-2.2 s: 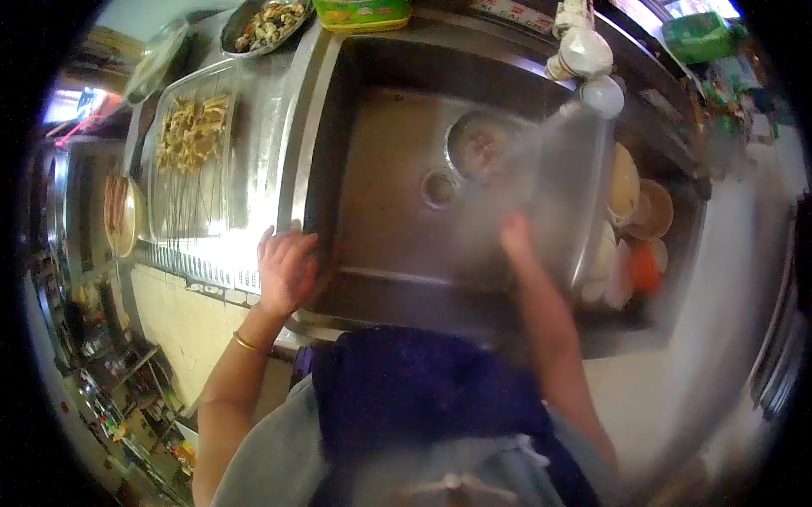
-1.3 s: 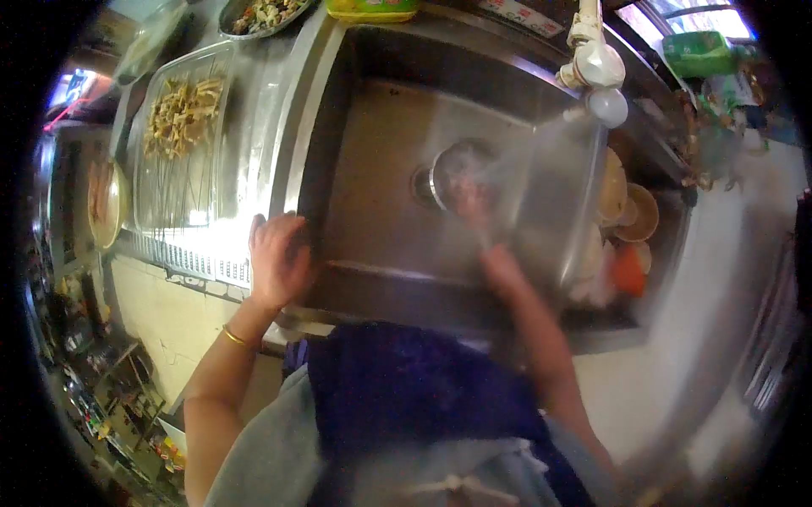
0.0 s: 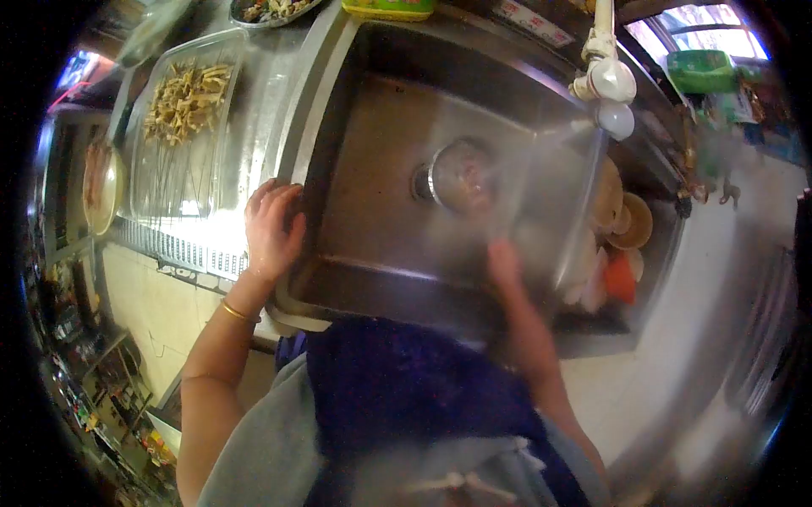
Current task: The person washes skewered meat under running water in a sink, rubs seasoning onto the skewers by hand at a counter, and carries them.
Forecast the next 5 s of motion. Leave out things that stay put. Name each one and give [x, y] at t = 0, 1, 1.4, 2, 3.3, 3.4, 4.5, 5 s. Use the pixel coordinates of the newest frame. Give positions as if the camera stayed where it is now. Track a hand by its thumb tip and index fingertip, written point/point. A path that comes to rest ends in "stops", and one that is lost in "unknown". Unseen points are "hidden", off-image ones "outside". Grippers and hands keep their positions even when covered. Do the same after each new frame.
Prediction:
bunch of meat skewers: [475, 185] [467, 168] [468, 153] [457, 154] [475, 185] [476, 185] [459, 180] [471, 183]
left hand: [292, 217]/[296, 189] [299, 215]/[302, 191] [299, 214]/[303, 192] [298, 214]/[302, 195] [408, 197]/[411, 168] [376, 193]/[383, 164] [296, 221]/[297, 177] [296, 221]/[297, 176]
right hand: [490, 246]/[493, 243] [485, 226]/[494, 215] [497, 208]/[505, 194] [488, 213]/[488, 205] [484, 250]/[482, 253] [485, 251]/[479, 253] [481, 251]/[493, 238] [474, 249]/[473, 256]

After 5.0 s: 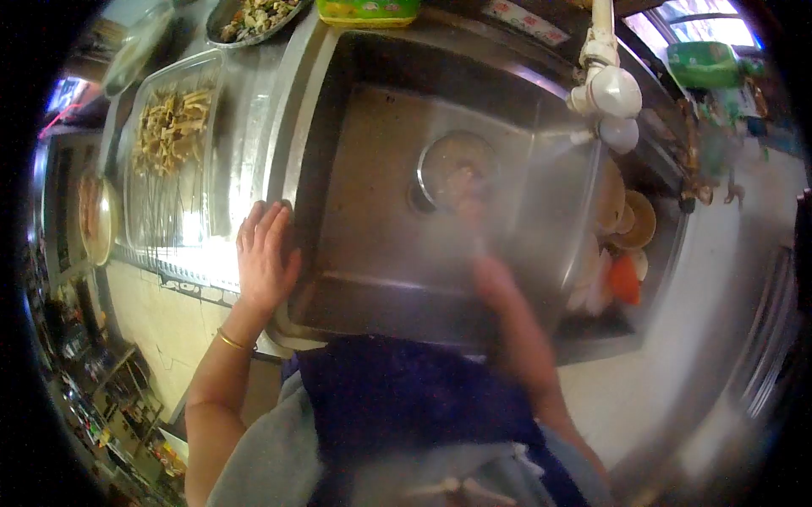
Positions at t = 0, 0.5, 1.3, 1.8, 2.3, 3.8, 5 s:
left hand: [288, 250]/[284, 207] [288, 251]/[286, 207] [289, 251]/[287, 208] [291, 251]/[287, 208] [288, 256]/[284, 214] [292, 250]/[291, 209] [431, 231]/[434, 242]
right hand: [473, 261]/[473, 266] [479, 256]/[483, 256] [474, 255]/[471, 256] [488, 253]/[491, 245] [478, 251]/[482, 246] [489, 249]/[495, 242] [599, 187]/[610, 161]

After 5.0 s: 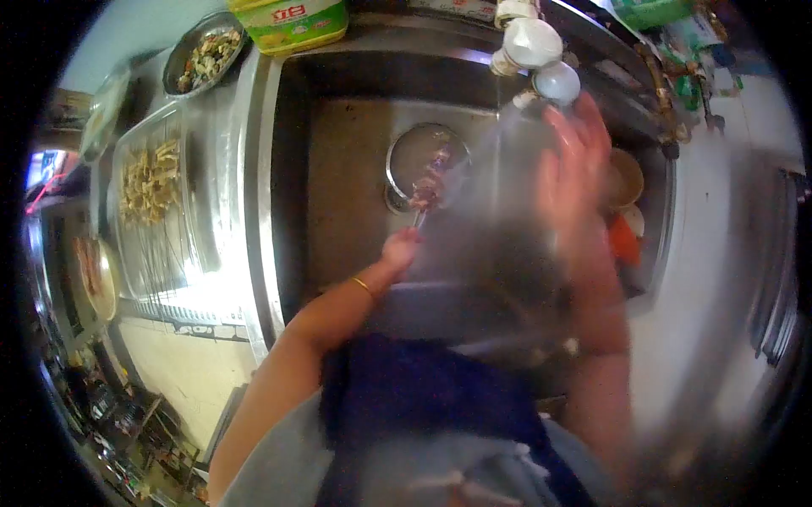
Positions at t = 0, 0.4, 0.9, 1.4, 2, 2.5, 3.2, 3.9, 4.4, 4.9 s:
bunch of meat skewers: [430, 184] [442, 171] [417, 170] [342, 171] [358, 187] [399, 127] [292, 151] [307, 154] [442, 145] [425, 125]
round steel bowl: [425, 162] [425, 162] [425, 162] [425, 162] [425, 162] [425, 162] [433, 166] [448, 168] [476, 179] [476, 179]
white faceted tap knob: [533, 43] [533, 43] [533, 43] [537, 40] [513, 42] [534, 43] stops
left hand: [412, 229]/[418, 239] [406, 218]/[406, 222] [377, 233]/[387, 241] [320, 263]/[324, 269] [323, 260]/[331, 250] [369, 192]/[374, 186] [282, 244]/[284, 234] [295, 246]/[298, 239] [402, 204]/[403, 210] [385, 189]/[382, 168]
right hand: [550, 145]/[550, 114] [552, 88]/[574, 80] [560, 103]/[568, 78] [538, 97]/[574, 54] [515, 81]/[529, 61] [588, 102]/[623, 88] [459, 186]/[466, 182] [478, 178]/[493, 169] [486, 161]/[496, 151] [453, 95]/[440, 95]

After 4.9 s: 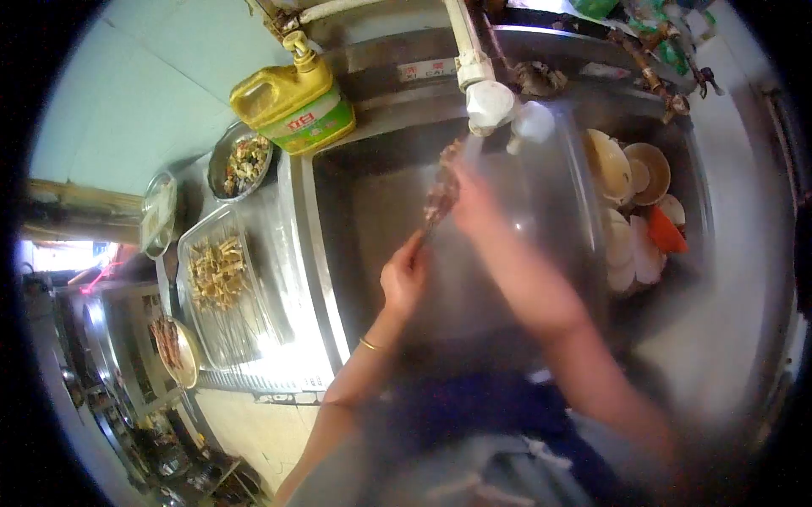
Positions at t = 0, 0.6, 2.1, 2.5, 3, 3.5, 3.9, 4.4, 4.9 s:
left hand: [424, 253]/[417, 235] [421, 245]/[423, 247] [440, 248]/[440, 248] [437, 237]/[448, 243] [449, 242]/[459, 249] [454, 245]/[459, 248] [440, 252]/[443, 257] [437, 251]/[439, 253] [438, 253]/[431, 248]
right hand: [456, 159]/[448, 160] [478, 166]/[461, 164] [462, 161]/[450, 164] [474, 148]/[461, 155] [481, 145]/[448, 160] [456, 161]/[458, 154] [468, 146]/[459, 151] stops

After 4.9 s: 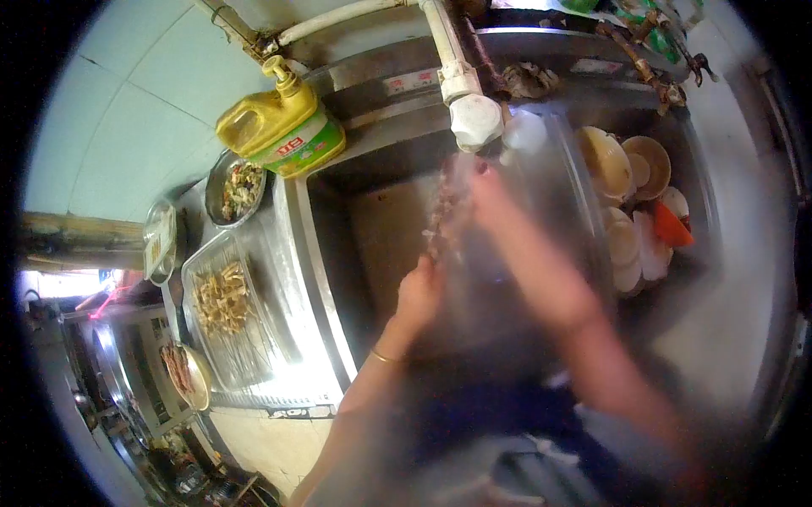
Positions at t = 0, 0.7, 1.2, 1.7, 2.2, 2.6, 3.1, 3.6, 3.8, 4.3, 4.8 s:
bunch of meat skewers: [448, 209] [441, 186] [454, 183] [430, 165] [415, 165] [395, 165] [457, 189] [449, 182] [448, 175] [434, 165] [464, 186]
left hand: [438, 268]/[431, 263] [439, 245]/[444, 255] [450, 255]/[458, 256] [432, 237]/[440, 238] [424, 232]/[433, 235] [421, 230]/[430, 232] [457, 241]/[452, 236] [444, 240]/[437, 228] [453, 241]/[451, 234] [440, 233]/[445, 231] [445, 242]/[443, 239]
right hand: [460, 157]/[456, 163] [459, 166]/[459, 159] [449, 176]/[446, 177] [446, 179]/[430, 185] [456, 200]/[453, 205] [479, 199]/[476, 200] [478, 171]/[459, 171] [447, 167]/[446, 171] [443, 172]/[447, 176] [436, 218]/[434, 214] [448, 179]/[450, 180]

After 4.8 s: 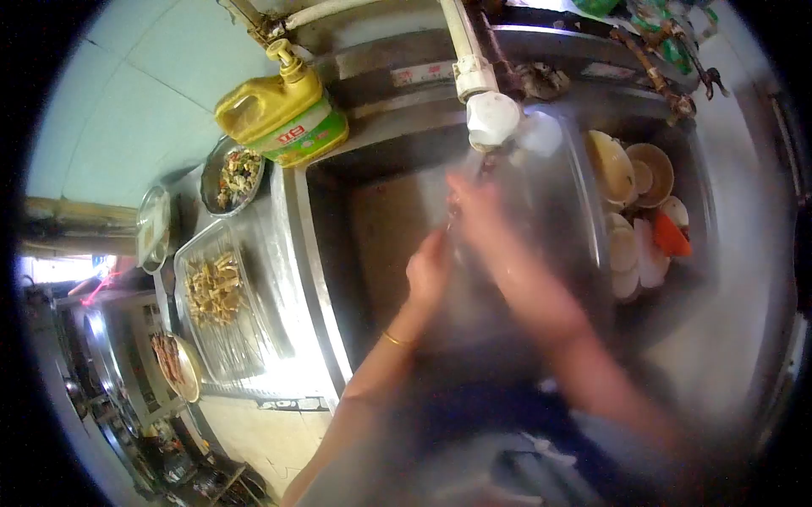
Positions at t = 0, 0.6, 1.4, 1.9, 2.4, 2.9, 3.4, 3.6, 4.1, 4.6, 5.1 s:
bunch of meat skewers: [469, 184] [450, 190] [459, 203] [450, 196] [393, 284] [397, 360] [437, 399] [454, 412] [532, 400] [554, 414] [612, 378]
white faceted tap knob: [492, 117] [492, 117] [492, 117] [474, 128] [490, 119] stops
left hand: [447, 240]/[445, 237] [448, 261]/[452, 267] [449, 262]/[449, 270] [435, 263]/[434, 269] [382, 352]/[385, 350] [377, 393]/[379, 393] [390, 427]/[387, 417] [397, 440]/[395, 430] [464, 437]/[457, 425] [489, 441]/[484, 431] [516, 425]/[513, 408]
right hand: [453, 176]/[456, 178] [455, 173]/[454, 170] [527, 196]/[530, 170] [473, 173]/[477, 135] [426, 292]/[453, 253] [418, 378]/[416, 358] [468, 371]/[460, 370] [491, 380]/[481, 384] [562, 383]/[536, 373] [590, 401]/[577, 401] [575, 414]/[571, 397]

